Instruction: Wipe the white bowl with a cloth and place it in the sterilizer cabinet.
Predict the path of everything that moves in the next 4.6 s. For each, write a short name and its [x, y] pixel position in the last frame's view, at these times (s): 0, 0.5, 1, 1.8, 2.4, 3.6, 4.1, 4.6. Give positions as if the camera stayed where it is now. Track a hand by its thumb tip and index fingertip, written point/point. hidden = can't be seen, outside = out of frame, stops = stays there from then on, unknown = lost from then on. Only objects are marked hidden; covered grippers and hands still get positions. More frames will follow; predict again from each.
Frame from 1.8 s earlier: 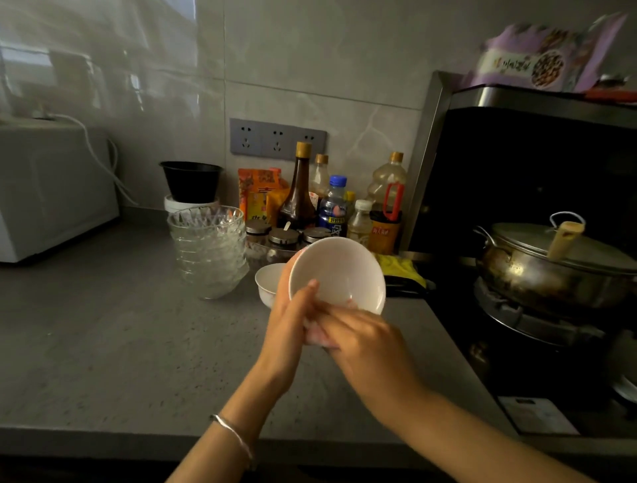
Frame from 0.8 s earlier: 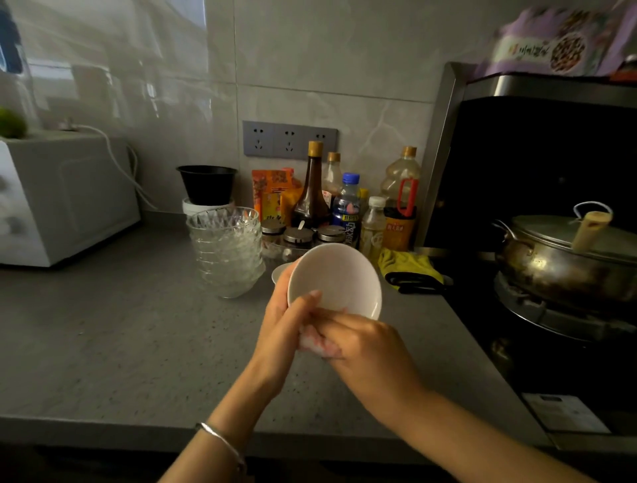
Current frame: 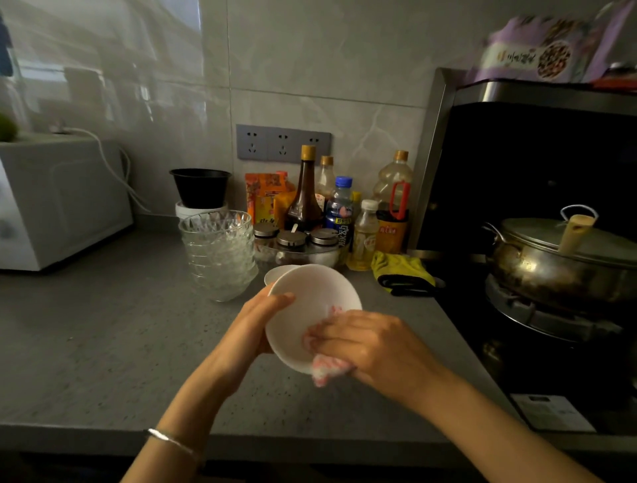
white ceramic bowl: [313, 317] [324, 313] [330, 312] [344, 346] [337, 335] [337, 325] [326, 344] [338, 322]
pink and white striped cloth: [327, 357] [337, 352] [330, 362] [362, 327] [337, 339] [350, 352] [384, 300] [342, 264]
left hand: [292, 296]/[309, 278] [315, 303]/[322, 278] [319, 297]/[325, 271] [328, 287]/[355, 291] [312, 289]/[334, 294] [315, 283]/[333, 287] [327, 286]/[315, 331] [310, 274]/[338, 279]
right hand: [323, 362]/[312, 342] [328, 361]/[325, 346] [320, 359]/[324, 354] [381, 337]/[336, 315] [338, 424]/[311, 344] [332, 374]/[335, 361] [346, 347]/[360, 319] [357, 268]/[340, 239]

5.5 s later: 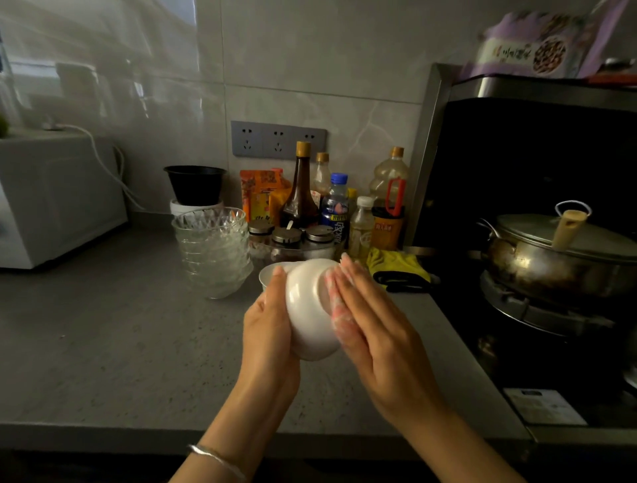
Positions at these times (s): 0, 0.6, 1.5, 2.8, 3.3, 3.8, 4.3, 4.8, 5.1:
white ceramic bowl: [314, 309] [289, 329] outside outside outside outside outside outside hidden
pink and white striped cloth: [340, 304] [401, 365] [420, 382] stops
left hand: [282, 266]/[308, 269] [261, 284]/[285, 294] outside outside outside outside outside [619, 455]/[605, 400] [420, 373]/[412, 331]
right hand: [338, 310]/[334, 267] [384, 342]/[375, 320] outside outside outside outside outside outside [461, 393]/[458, 348]

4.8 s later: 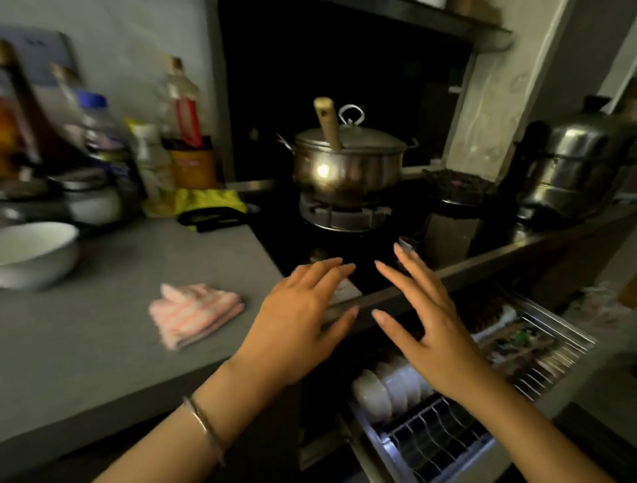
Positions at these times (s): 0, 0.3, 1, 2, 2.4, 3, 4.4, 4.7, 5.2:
white ceramic bowl: [35, 255] [35, 255] [35, 255] [35, 255] [72, 256] [83, 250] [81, 270] stops
pink and white striped cloth: [194, 313] [194, 313] [161, 287] outside [89, 228] [144, 220] outside outside outside
left hand: [357, 309]/[355, 268] [192, 303]/[187, 262] [148, 263]/[162, 265] [26, 203]/[40, 205] [35, 263]/[36, 247] outside/[7, 236] outside outside outside
right hand: [377, 311]/[375, 261] [219, 307]/[221, 262] [162, 314]/[172, 266] outside [84, 183]/[78, 215] [170, 179]/[138, 195] outside outside outside

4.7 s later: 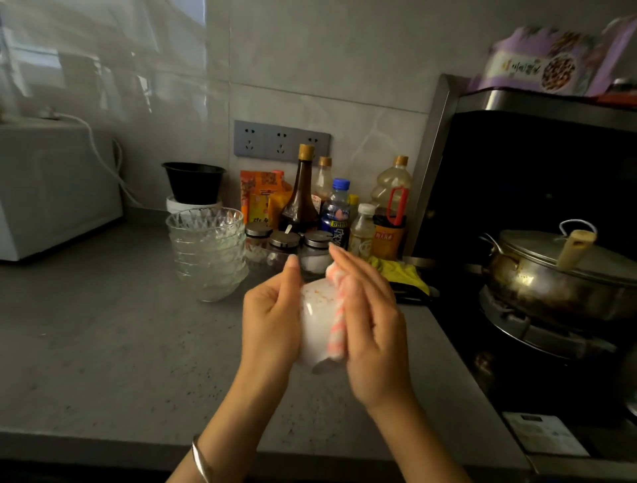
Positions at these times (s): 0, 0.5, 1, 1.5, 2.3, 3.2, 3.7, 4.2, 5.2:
white ceramic bowl: [320, 325] [328, 326] [302, 317] [301, 319] [338, 328] [312, 322] [312, 325] [328, 341] [326, 327]
pink and white striped cloth: [337, 317] [355, 298] [301, 308] [319, 298] [374, 318] [326, 340] [360, 324] [346, 327] [355, 327]
left hand: [294, 255]/[309, 303] [293, 247]/[315, 308] [276, 249]/[291, 302] [285, 258]/[299, 305] [317, 255]/[299, 315] [278, 262]/[289, 319] [264, 267]/[284, 319] [327, 274]/[301, 324] [314, 265]/[312, 323]
right hand: [348, 276]/[328, 244] [362, 251]/[345, 295] [298, 324]/[297, 262] [304, 297]/[292, 249] [373, 259]/[361, 308] [336, 308]/[333, 251] [362, 283]/[333, 279] [340, 266]/[340, 322] [358, 265]/[323, 252]

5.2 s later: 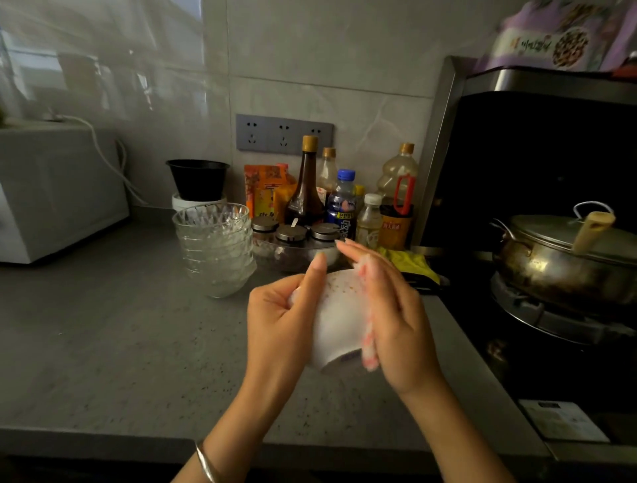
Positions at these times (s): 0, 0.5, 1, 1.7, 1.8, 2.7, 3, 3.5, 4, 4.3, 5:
white ceramic bowl: [337, 320] [347, 323] [314, 327] [344, 320] [347, 320] [335, 322] [339, 308] [336, 311] [328, 299] [324, 330] [344, 299]
pink and white striped cloth: [368, 319] [397, 303] [333, 321] [402, 318] [404, 331] [361, 362] [362, 321] [347, 329] [331, 324] [341, 340] [341, 329]
left hand: [324, 257]/[323, 316] [341, 275]/[339, 300] [346, 273]/[330, 303] [324, 272]/[339, 289] [329, 261]/[351, 279] [300, 285]/[336, 292] [297, 287]/[319, 284] [328, 310]/[327, 277] [314, 304]/[314, 271] [307, 303]/[328, 281] [334, 309]/[333, 269]
right hand: [369, 255]/[332, 243] [396, 235]/[373, 252] [341, 303]/[341, 242] [405, 260]/[360, 252] [414, 280]/[395, 261] [342, 336]/[345, 324] [327, 376]/[319, 333] [336, 367]/[326, 359] [319, 348]/[317, 340] [352, 371]/[338, 353] [330, 359]/[333, 352]

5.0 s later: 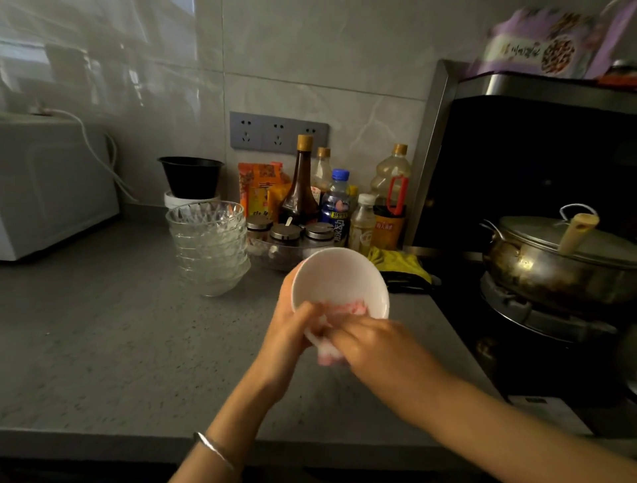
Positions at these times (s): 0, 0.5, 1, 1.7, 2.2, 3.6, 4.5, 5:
white ceramic bowl: [339, 297] [337, 315] [335, 318] [356, 358] [335, 330] [342, 336] [329, 336] [325, 331]
pink and white striped cloth: [336, 327] [342, 340] [337, 354] [376, 342] [346, 325] [341, 325] [370, 294] [337, 301]
left hand: [330, 307]/[328, 267] [326, 307]/[327, 269] [326, 315]/[332, 286] [338, 300]/[364, 290] [307, 288]/[337, 287] [312, 301]/[342, 290] [341, 314]/[318, 332] [300, 278]/[330, 297]
right hand: [325, 356]/[328, 349] [339, 374]/[331, 352] [325, 371]/[333, 371] [409, 315]/[367, 293] [393, 449]/[348, 359] [332, 403]/[333, 337] [354, 332]/[351, 294] [338, 301]/[325, 259]

